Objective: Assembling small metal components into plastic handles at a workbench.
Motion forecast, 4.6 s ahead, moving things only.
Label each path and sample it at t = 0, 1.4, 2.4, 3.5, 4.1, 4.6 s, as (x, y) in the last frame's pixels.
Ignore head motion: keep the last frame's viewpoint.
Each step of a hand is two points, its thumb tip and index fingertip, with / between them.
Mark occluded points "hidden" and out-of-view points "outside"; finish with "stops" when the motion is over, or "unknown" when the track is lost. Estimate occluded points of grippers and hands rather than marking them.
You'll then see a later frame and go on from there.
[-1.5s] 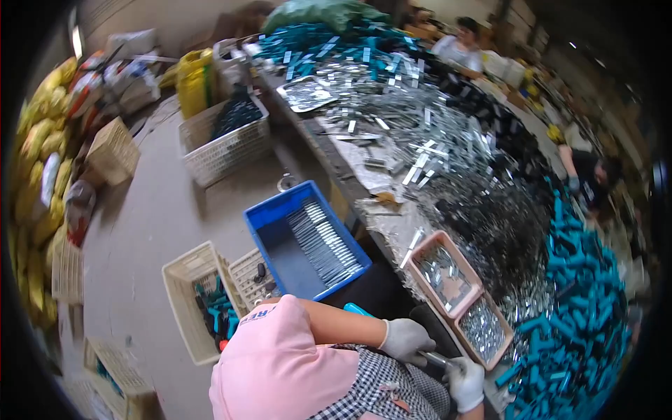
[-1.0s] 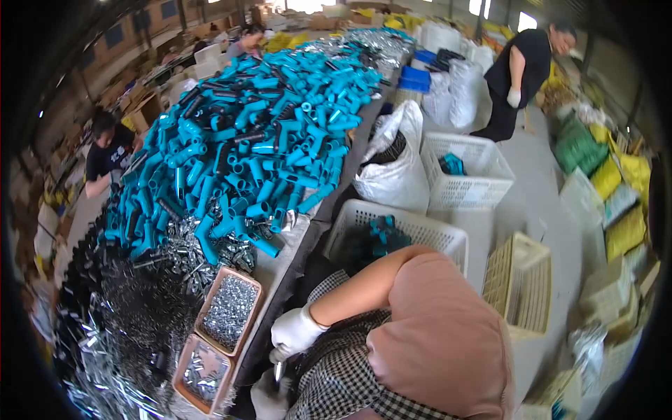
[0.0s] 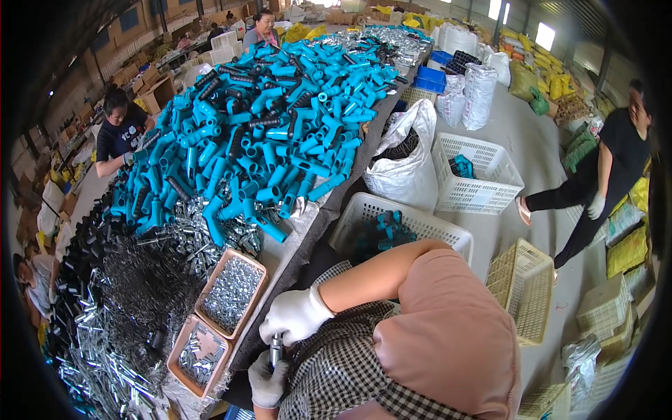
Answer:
steel cylinder assembly: (276, 350) (292, 340) hidden hidden hidden (305, 313)
teal plastic handle with black grip: hidden hidden (312, 307) hidden (314, 324) (354, 282)
left hand: (286, 361)/(282, 359) (302, 356)/(293, 348) (307, 309)/(308, 305) (296, 319)/(301, 315) (295, 334)/(306, 331) (289, 320)/(309, 312)
right hand: (289, 349)/(272, 339) (295, 337)/(291, 322) (305, 306)/(303, 309) (286, 325)/(289, 326) (309, 329)/(301, 329) (379, 271)/(358, 264)

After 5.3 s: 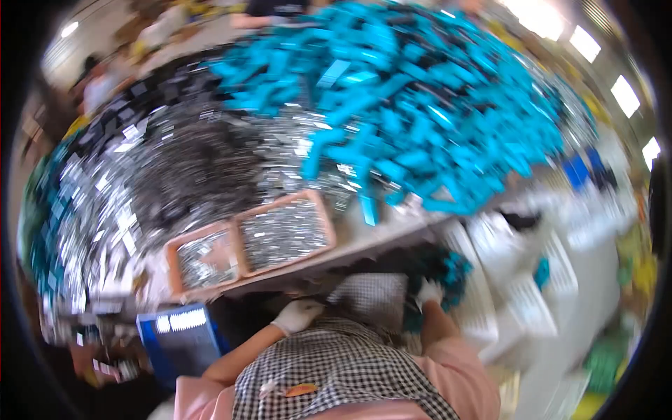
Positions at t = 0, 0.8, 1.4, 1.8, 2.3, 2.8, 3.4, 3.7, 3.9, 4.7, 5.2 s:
slotted steel tube assembly: hidden hidden hidden hidden hidden (303, 85) (242, 299) (274, 308) (262, 315) (285, 266) (301, 234)
left hand: (319, 311)/(321, 311) (289, 290)/(297, 299) (212, 286)/(222, 286) (199, 281)/(208, 281) (180, 274)/(189, 271) (125, 273)/(122, 268) (220, 304)/(226, 300) (256, 302)/(256, 295) (254, 323)/(261, 289) (151, 249)/(146, 250) (148, 245)/(142, 248)
right hand: (422, 289)/(425, 277) (418, 240)/(422, 228) (339, 225)/(338, 218) (271, 169)/(271, 161) (255, 119)/(250, 105) (302, 72)/(297, 69) (254, 302)/(244, 286) (266, 314)/(257, 293) (258, 327)/(241, 297) (390, 188)/(385, 190) (313, 243)/(303, 222)

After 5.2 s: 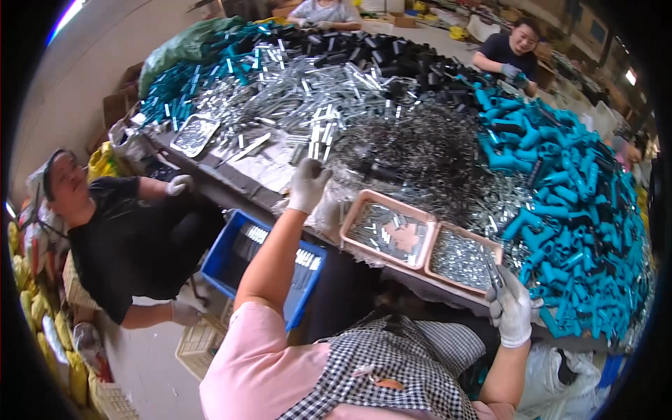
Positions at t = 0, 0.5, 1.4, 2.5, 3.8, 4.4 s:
slotted steel tube assembly: (494, 275) (458, 272) (424, 249) (429, 318) (393, 300) (397, 297)
left hand: (328, 173)/(318, 169) (318, 165)/(309, 174) (375, 201)/(369, 196) (420, 327)/(414, 315) (288, 256)/(284, 257) (288, 256)/(284, 256)
right hand: (502, 287)/(497, 268) (467, 288)/(461, 269) (430, 255)/(421, 258) (425, 321)/(427, 296) (393, 314)/(397, 300) (395, 312)/(405, 297)

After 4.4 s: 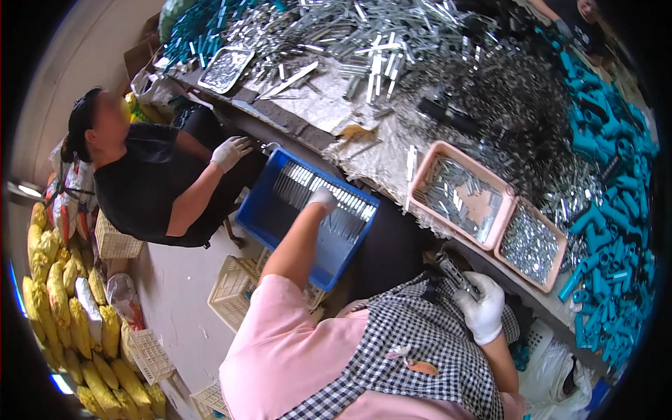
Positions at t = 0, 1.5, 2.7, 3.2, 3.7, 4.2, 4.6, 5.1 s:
slotted steel tube assembly: (457, 275) (455, 290) (468, 301) (486, 296) (483, 296) (481, 297) (480, 296) (478, 302)
thin steel rod with thick end: hidden (433, 240) hidden (443, 241) (456, 256) (455, 264) hidden hidden
left hand: (335, 200)/(331, 198) (426, 232)/(423, 223) (473, 275)/(475, 257) (442, 223)/(436, 205) (456, 243)/(453, 240) (452, 252)/(458, 257) (454, 256)/(460, 259) (459, 269)/(462, 274)
right hand: (453, 292)/(465, 276) (456, 305)/(463, 286) (455, 310)/(467, 299) (482, 310)/(495, 299) (477, 307)/(492, 296) (474, 311)/(490, 297) (475, 310)/(490, 298) (476, 319)/(491, 306)

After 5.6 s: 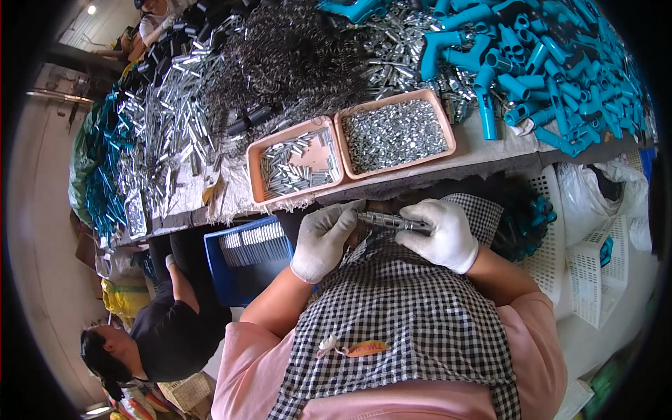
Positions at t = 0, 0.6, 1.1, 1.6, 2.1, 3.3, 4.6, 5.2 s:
slotted steel tube assembly: (395, 222) (452, 202) (466, 194) (413, 222) hidden hidden hidden hidden
teal plastic handle: (487, 115) (492, 120) (451, 64) (363, 220) (370, 241) (365, 219) (412, 192) (418, 189)
left hand: (353, 211)/(364, 208) (466, 129)/(480, 122) (446, 90)/(437, 53) (334, 236)/(339, 205) (351, 258)/(358, 233) (348, 220)/(344, 213) (390, 152)/(381, 152) (376, 146)/(371, 145)
right hand: (400, 237)/(405, 214) (454, 224)/(463, 204) (465, 214)/(474, 196) (414, 238)/(417, 212) (375, 258)/(375, 224) (364, 235)/(373, 213) (436, 219)/(432, 190) (438, 215)/(438, 184)

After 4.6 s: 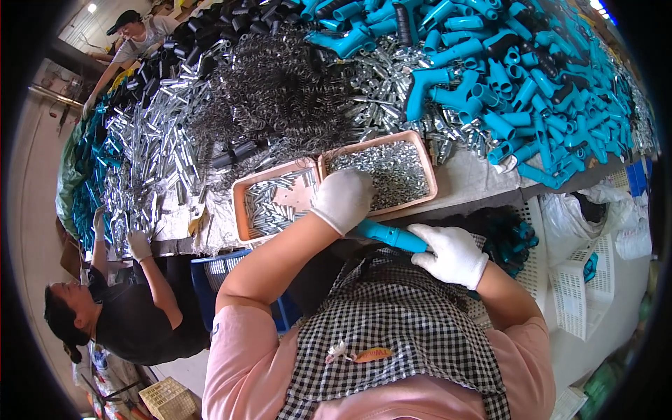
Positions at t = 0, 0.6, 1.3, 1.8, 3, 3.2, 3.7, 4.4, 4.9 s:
teal plastic handle: (393, 236) (397, 231) (388, 234) (392, 245) (412, 217) (404, 217) (398, 221) (381, 264) (371, 271)
left hand: (373, 193)/(364, 193) (359, 186)/(354, 185) (341, 186)/(339, 181) (367, 243)/(367, 236) (355, 193)/(347, 191) (364, 197)/(356, 192) (350, 193)/(349, 189) (364, 270)/(370, 239) (352, 288)/(354, 263)
right hand: (415, 259)/(413, 231) (418, 256)/(418, 227) (407, 258)/(409, 231) (400, 262)/(400, 233) (424, 244)/(414, 213) (418, 240)/(407, 213) (417, 240)/(398, 219) (394, 284)/(375, 249) (382, 287)/(365, 267)

